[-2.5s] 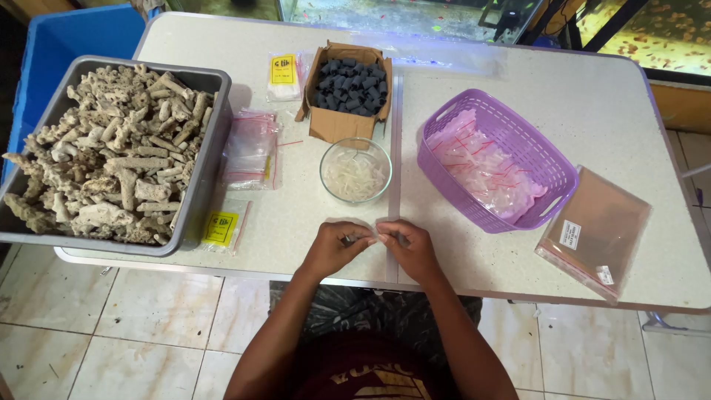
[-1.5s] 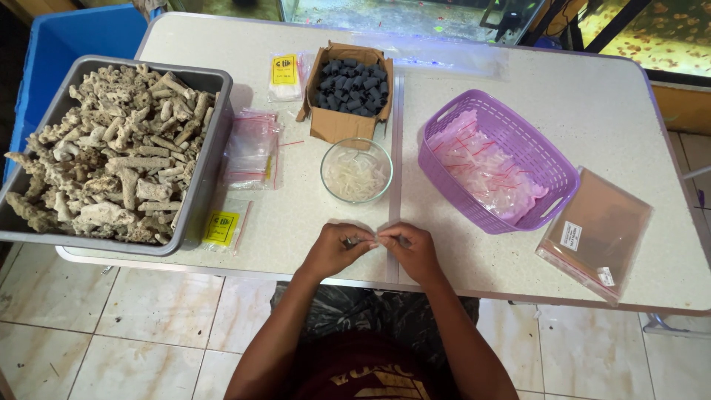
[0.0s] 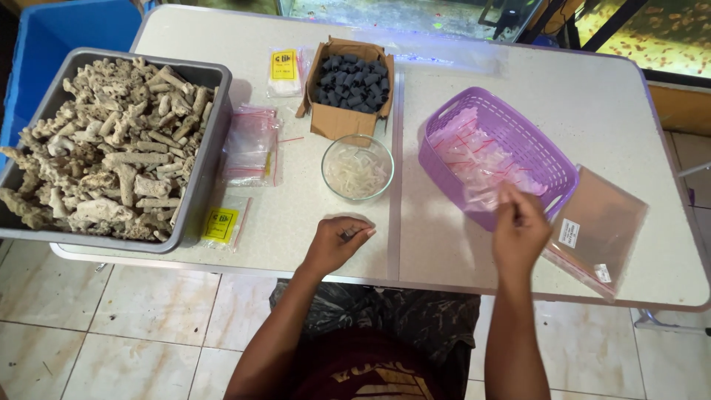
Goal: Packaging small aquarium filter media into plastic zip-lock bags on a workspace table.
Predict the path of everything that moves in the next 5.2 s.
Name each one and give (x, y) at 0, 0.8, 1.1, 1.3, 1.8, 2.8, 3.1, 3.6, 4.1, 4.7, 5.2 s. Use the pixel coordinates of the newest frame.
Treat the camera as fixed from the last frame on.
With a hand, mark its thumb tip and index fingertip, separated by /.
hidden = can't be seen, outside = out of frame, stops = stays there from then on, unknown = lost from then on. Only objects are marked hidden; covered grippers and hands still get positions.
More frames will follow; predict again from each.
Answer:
small clear zip-lock bag: (482, 194) (505, 196) (505, 196) (505, 196) (505, 196) hidden hidden hidden hidden hidden hidden
pack of zip-lock bags with yellow label: (284, 71) (284, 71) (284, 71) (284, 71) (284, 71) (284, 71) (288, 67) (288, 77) (293, 160) stops
left hand: (374, 232)/(374, 228) (373, 231)/(372, 226) (373, 231)/(373, 226) (373, 232)/(374, 227) (372, 232)/(373, 229) (297, 101)/(279, 67) (294, 89)/(292, 74) (261, 100)/(270, 73) (269, 187)/(284, 173) (307, 202)/(308, 194) (290, 179)/(287, 172)
right hand: (505, 197)/(505, 185) (483, 198)/(481, 198) (411, 224)/(409, 225) stops

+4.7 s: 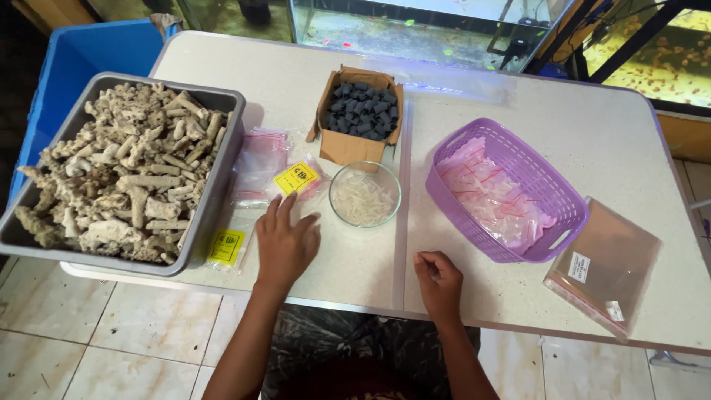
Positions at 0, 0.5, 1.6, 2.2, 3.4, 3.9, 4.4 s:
left hand: (313, 227)/(314, 219) (296, 203)/(294, 196) (378, 271)/(379, 262) (373, 263)/(365, 253) (378, 264)/(386, 263) (379, 271)/(373, 273) (394, 286)/(392, 254)
right hand: (419, 256)/(414, 256) (418, 255)/(414, 255) (398, 272)/(395, 264) (398, 255)/(398, 252) (386, 268)/(384, 266) (391, 274)/(391, 273) (390, 276)/(390, 273)

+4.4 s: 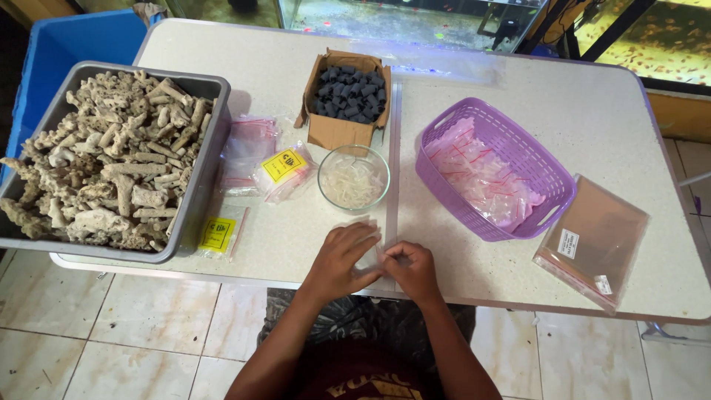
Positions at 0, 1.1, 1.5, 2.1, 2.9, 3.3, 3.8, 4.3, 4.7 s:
small clear zip-lock bag: (374, 247) (368, 254) (366, 255) (371, 253) (359, 240) (360, 239) (359, 232) (362, 239) (361, 240)
pinch of translucent filter media pieces: hidden hidden hidden hidden hidden hidden (373, 208) (370, 234) (368, 234)
left hand: (385, 268)/(381, 236) (382, 263)/(377, 240) (380, 259)/(379, 240) (381, 259)/(377, 236) (370, 247)/(364, 224) (369, 249)/(365, 225) (368, 244)/(359, 217) (369, 251)/(366, 222) (371, 251)/(368, 222)
right hand: (382, 259)/(382, 257) (366, 262)/(366, 259) (371, 256)/(367, 254) (370, 266)/(373, 249) (366, 189)/(363, 183) (355, 186)/(356, 190) (373, 204)/(376, 203) (371, 239)/(373, 234) (372, 240)/(365, 239)

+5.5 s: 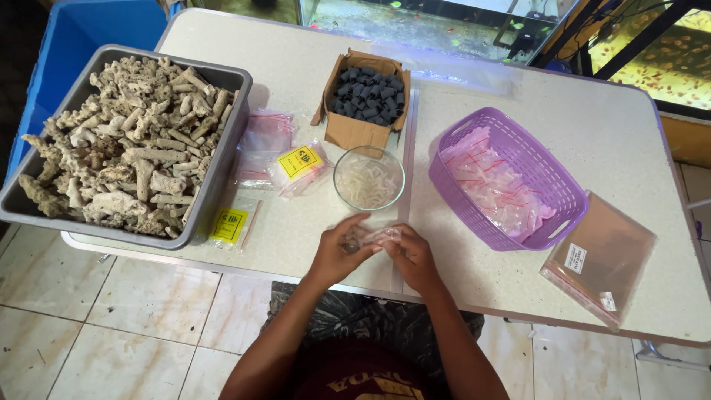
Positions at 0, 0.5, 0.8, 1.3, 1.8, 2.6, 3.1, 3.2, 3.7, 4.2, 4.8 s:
pinch of translucent filter media pieces: hidden hidden hidden hidden hidden (403, 188) (405, 219) (404, 220) (388, 230) (384, 240) hidden
left hand: (380, 251)/(369, 213) (359, 238)/(359, 212) (384, 257)/(375, 220) (381, 252)/(379, 230) (384, 251)/(377, 220) (381, 249)/(372, 218) (379, 250)/(370, 219) (380, 250)/(371, 219) (382, 253)/(376, 223) (385, 259)/(381, 230) (382, 258)/(379, 232)
right hand: (385, 242)/(377, 244) (394, 230)/(390, 236) (386, 239)/(383, 249) (386, 246)/(383, 246) (397, 178)/(396, 177) (393, 182)/(392, 179) (404, 226)/(420, 206) (404, 227)/(413, 211) (402, 233)/(396, 225) (389, 240)/(391, 235) (379, 248)/(380, 244)

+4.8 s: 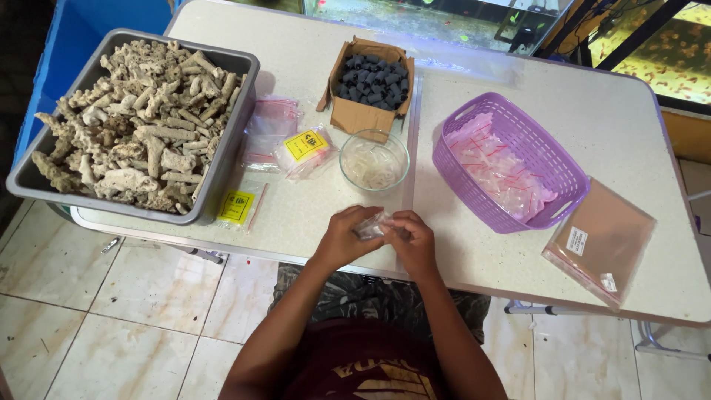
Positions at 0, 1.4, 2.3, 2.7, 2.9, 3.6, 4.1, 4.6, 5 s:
left hand: (386, 237)/(383, 211) (380, 230)/(379, 214) (375, 222)/(376, 217) (383, 231)/(380, 222) (381, 230)/(381, 223) (377, 225)/(377, 219) (378, 225)/(378, 219) (369, 213)/(376, 220) (375, 218)/(367, 200)

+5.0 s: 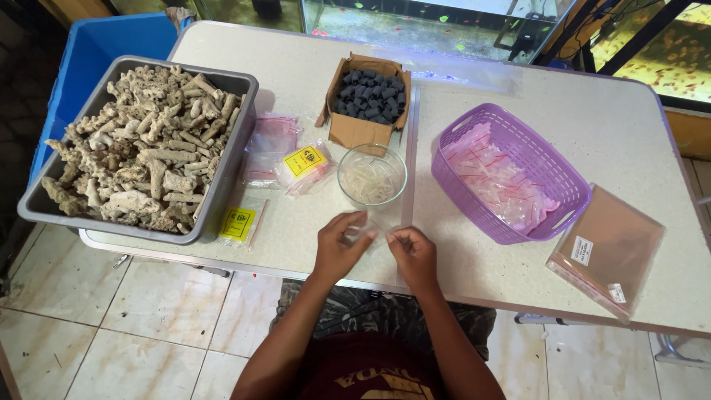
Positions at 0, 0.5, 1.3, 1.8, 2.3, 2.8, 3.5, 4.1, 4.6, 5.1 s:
small clear zip-lock bag: (372, 233) (379, 237) (379, 236) (325, 223) stops
small clear zip-lock bag: hidden hidden hidden hidden hidden hidden hidden (312, 190) (368, 238) (382, 223)
left hand: (376, 233)/(368, 215) (377, 239)/(382, 233) (373, 238)/(371, 222) (320, 227)/(315, 209) (320, 226)/(316, 213) (303, 191)/(305, 178) (304, 186)/(304, 181) (312, 198)/(304, 198) (363, 240)/(371, 238) (370, 237)/(371, 237)
right hand: (388, 236)/(388, 239) (386, 235)/(386, 237) (390, 236)/(391, 231) (388, 237)/(389, 230) (387, 238)/(387, 230) (386, 238)/(386, 231) (385, 237)/(383, 231) (385, 238)/(383, 232) (389, 239)/(389, 223) (400, 234)/(399, 229)

